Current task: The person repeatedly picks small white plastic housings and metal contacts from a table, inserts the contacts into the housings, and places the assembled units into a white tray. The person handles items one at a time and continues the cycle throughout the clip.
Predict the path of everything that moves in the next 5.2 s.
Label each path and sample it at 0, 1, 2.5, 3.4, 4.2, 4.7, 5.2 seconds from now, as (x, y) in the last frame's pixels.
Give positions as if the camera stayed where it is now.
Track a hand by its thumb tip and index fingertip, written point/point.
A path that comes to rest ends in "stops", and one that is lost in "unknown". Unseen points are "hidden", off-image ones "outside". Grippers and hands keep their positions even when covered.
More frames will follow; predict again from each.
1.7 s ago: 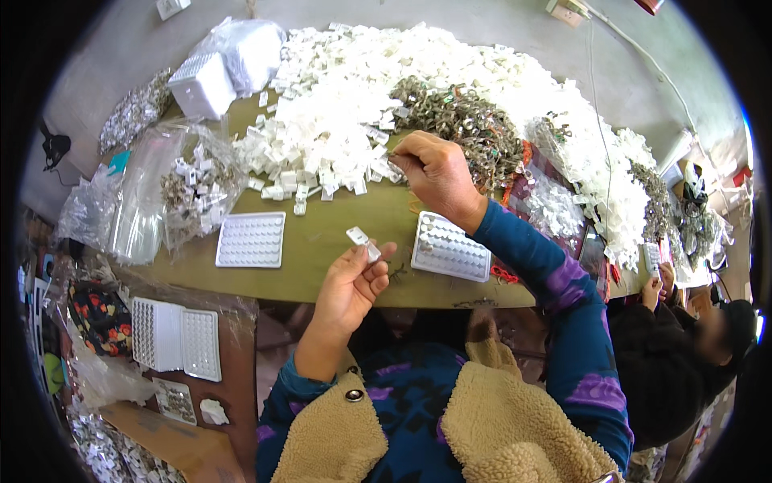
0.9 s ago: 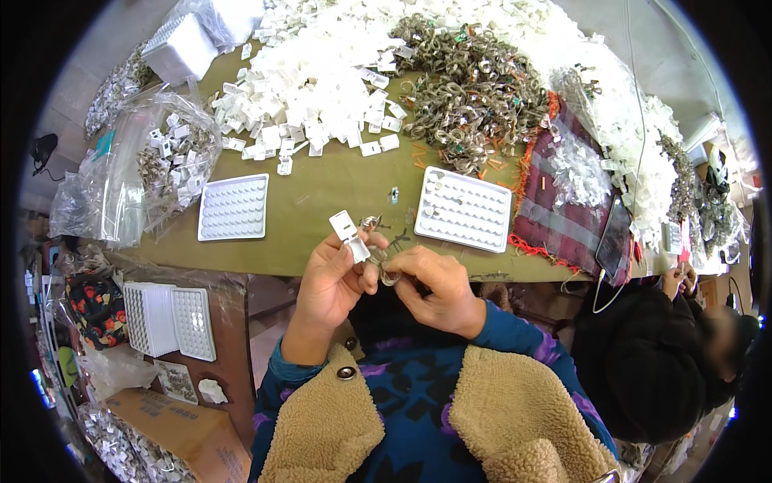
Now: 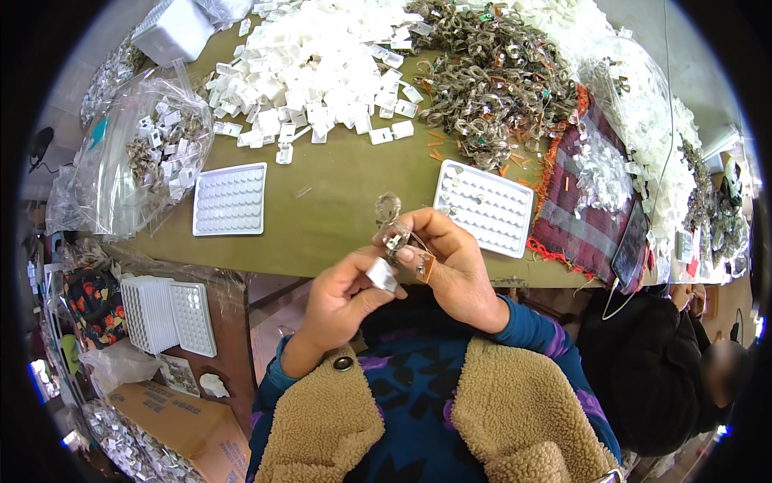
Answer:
white hinged plastic housing: (382, 275) (349, 264) (383, 275) (402, 289) (396, 276) (394, 307) (387, 304)
coiled wire with green circuit board: (398, 240) (383, 272) (427, 291) (425, 300) hidden hidden (451, 322)
coiled wire with green circuit board: (387, 210) (378, 307) (381, 199) stops
left hand: (385, 286)/(384, 268) (374, 273)/(356, 257) (394, 289)/(394, 264) (405, 299)/(411, 281) (397, 286)/(399, 272) (418, 312)/(400, 296) (408, 315)/(390, 298)
right hand: (396, 247)/(390, 232) (397, 275)/(390, 281) (421, 282)/(419, 273) (431, 296)/(428, 292) (415, 297)/(417, 283) (426, 309)/(424, 258) (423, 313)/(428, 306)

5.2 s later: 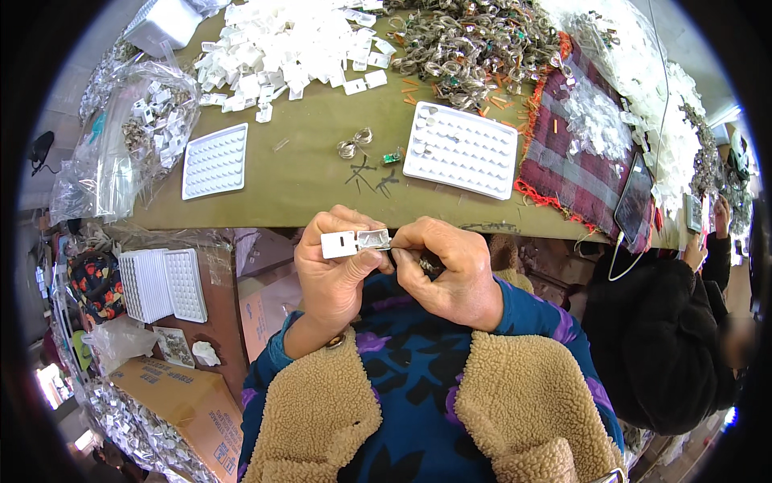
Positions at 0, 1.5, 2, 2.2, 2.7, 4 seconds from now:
white hinged plastic housing: (356, 243) (394, 222) (387, 194) (386, 195) (377, 180) (372, 191)
coiled wire with green circuit board: (428, 263) (413, 250) (407, 232) (405, 233) (400, 215) (407, 223)
left hand: (378, 253)/(361, 237) (388, 234)/(396, 220) (380, 207)/(392, 193) (376, 205)/(391, 193) (364, 191)/(380, 182) (376, 201)/(385, 188)
right hand: (399, 256)/(402, 246) (428, 217)/(431, 206) (430, 171)/(422, 151) (431, 163)/(430, 147) (434, 161)/(430, 146) (438, 186)/(444, 142)

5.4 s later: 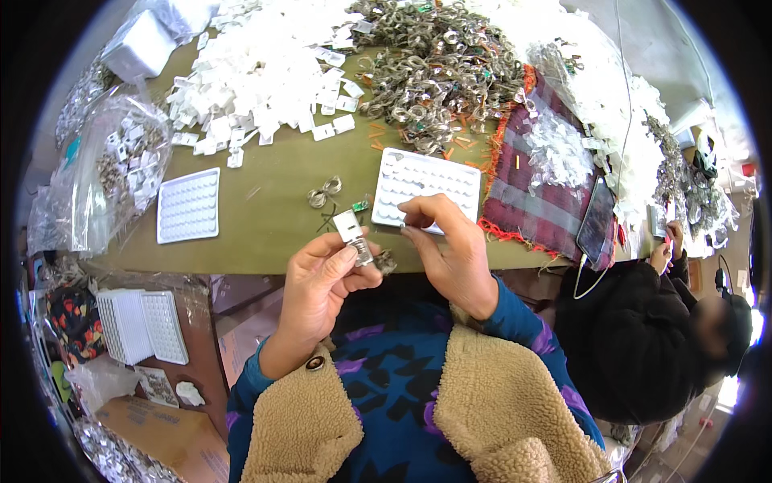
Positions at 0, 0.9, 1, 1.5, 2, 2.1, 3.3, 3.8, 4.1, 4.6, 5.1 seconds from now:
white hinged plastic housing: (353, 238) (360, 275) (361, 274) (377, 282) (419, 275) (427, 273) (365, 279) (351, 256) (343, 252) (337, 250) hidden
coiled wire with green circuit board: (385, 262) (380, 301) (379, 303) (409, 292) (437, 282) (442, 279) hidden hidden hidden (354, 261) hidden
left hand: (347, 249)/(361, 231) (361, 281)/(369, 270) (364, 281)/(371, 272) (356, 271)/(380, 272) (412, 259)/(416, 264) (420, 260)/(422, 262) (360, 272)/(367, 264) (344, 253)/(353, 244) (328, 244)/(344, 239) (321, 243)/(339, 230) (297, 231)/(310, 245)
right hand: (408, 233)/(404, 210) (374, 261)/(371, 241) (369, 264)/(368, 248) (392, 302)/(394, 283) (522, 217)/(526, 214) (526, 202)/(530, 195) (385, 281)/(373, 248) (370, 257)/(356, 221) (357, 249)/(349, 207) (367, 221)/(351, 200) (359, 136)/(347, 125)

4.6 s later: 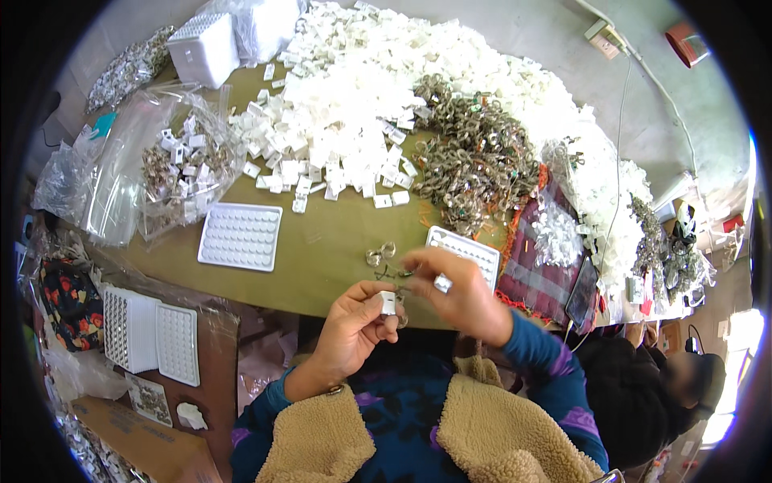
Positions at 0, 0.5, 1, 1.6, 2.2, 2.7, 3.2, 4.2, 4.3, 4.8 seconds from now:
white hinged plastic housing: (387, 303) hidden hidden hidden hidden hidden hidden (388, 332) (388, 332) (386, 338)
white hinged plastic housing: (391, 199) (391, 200) (361, 306) (386, 312) (410, 329) (444, 338) (425, 321) (413, 324) (416, 322) (406, 327)
coiled wire with green circuit board: (381, 255) (381, 255) (381, 255) (377, 283) (391, 296) (421, 305) (452, 323) (406, 301) (406, 301) (389, 298)
left hand: (375, 295)/(389, 287) (357, 282)/(365, 296) (372, 313)/(374, 301) (401, 318)/(393, 301) (421, 329)/(419, 311) (435, 326)/(449, 313) (435, 329)/(434, 317) (425, 348)/(415, 333) (423, 346)/(415, 331) (415, 333)/(413, 317)
right hand: (414, 282)/(407, 264) (410, 210)/(401, 199) (397, 303)/(397, 255) (407, 325)/(393, 281) (432, 314)/(437, 284) (452, 304)/(462, 279) (464, 306)/(478, 284) (435, 347)/(430, 321) (438, 350)/(430, 322) (426, 342)/(420, 304)

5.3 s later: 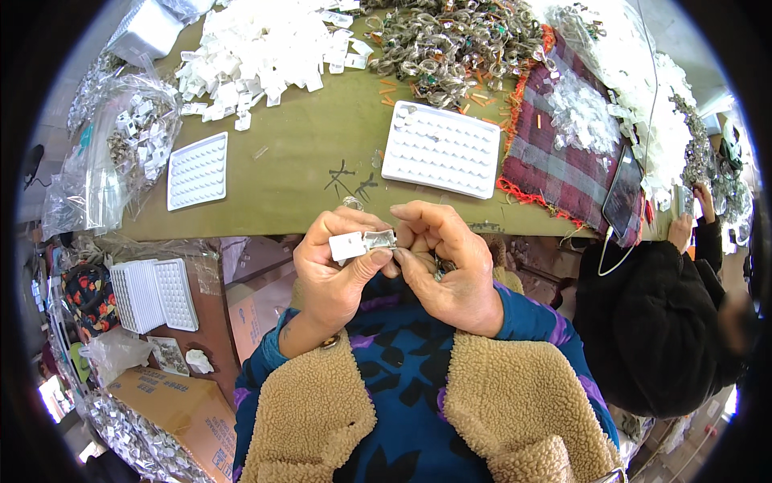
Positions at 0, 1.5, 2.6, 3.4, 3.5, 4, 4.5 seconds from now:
white hinged plastic housing: hidden (353, 253) (331, 204) (329, 194) (331, 192) (337, 201) (347, 222)
white hinged plastic housing: (362, 244) (389, 230) (362, 184) (360, 178) (360, 175) (365, 175) (379, 193)
coiled wire with green circuit board: (442, 262) (424, 257) (396, 214) (388, 207) (388, 204) (395, 203) (401, 239)
left hand: (385, 250)/(369, 237) (375, 243)/(392, 226) (346, 190)/(362, 181) (344, 187)/(359, 177) (344, 184)/(359, 174) (349, 190)/(362, 179) (359, 209)/(375, 196)
right hand: (399, 255)/(398, 210) (414, 252)/(421, 209) (441, 138)/(439, 125) (423, 144)/(413, 120) (418, 152)/(404, 126) (425, 156)/(413, 137) (396, 220)/(385, 200)

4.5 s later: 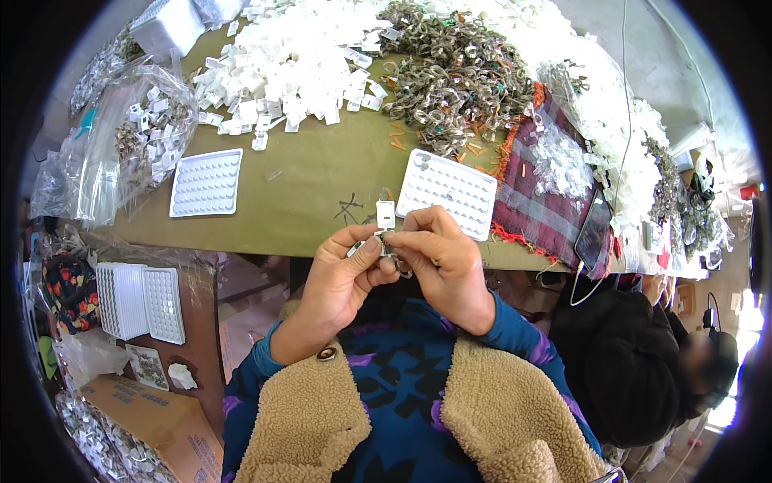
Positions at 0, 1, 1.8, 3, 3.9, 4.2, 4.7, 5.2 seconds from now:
white hinged plastic housing: (355, 250) (344, 227) (352, 242) hidden hidden hidden (402, 259) (372, 274)
white hinged plastic housing: (386, 226) (368, 213) (379, 221) (377, 272) (446, 270) (445, 274) (426, 261) (403, 283)
coiled wire with green circuit board: (403, 268) (397, 242) hidden (393, 307) (463, 288) (462, 292) (445, 271) hidden
left hand: (367, 239)/(381, 228) (366, 222)/(369, 218) (365, 232)/(374, 224) (359, 262)/(375, 260) (438, 254)/(445, 259) (437, 259)/(445, 263) (413, 253)/(427, 245) (389, 269)/(398, 265)
right hand: (401, 251)/(395, 232) (432, 174)/(426, 158) (411, 219)/(408, 201) (383, 281)/(383, 257) (537, 208)/(535, 195) (537, 209)/(540, 203) (497, 224)/(496, 213) (425, 280)/(392, 247)

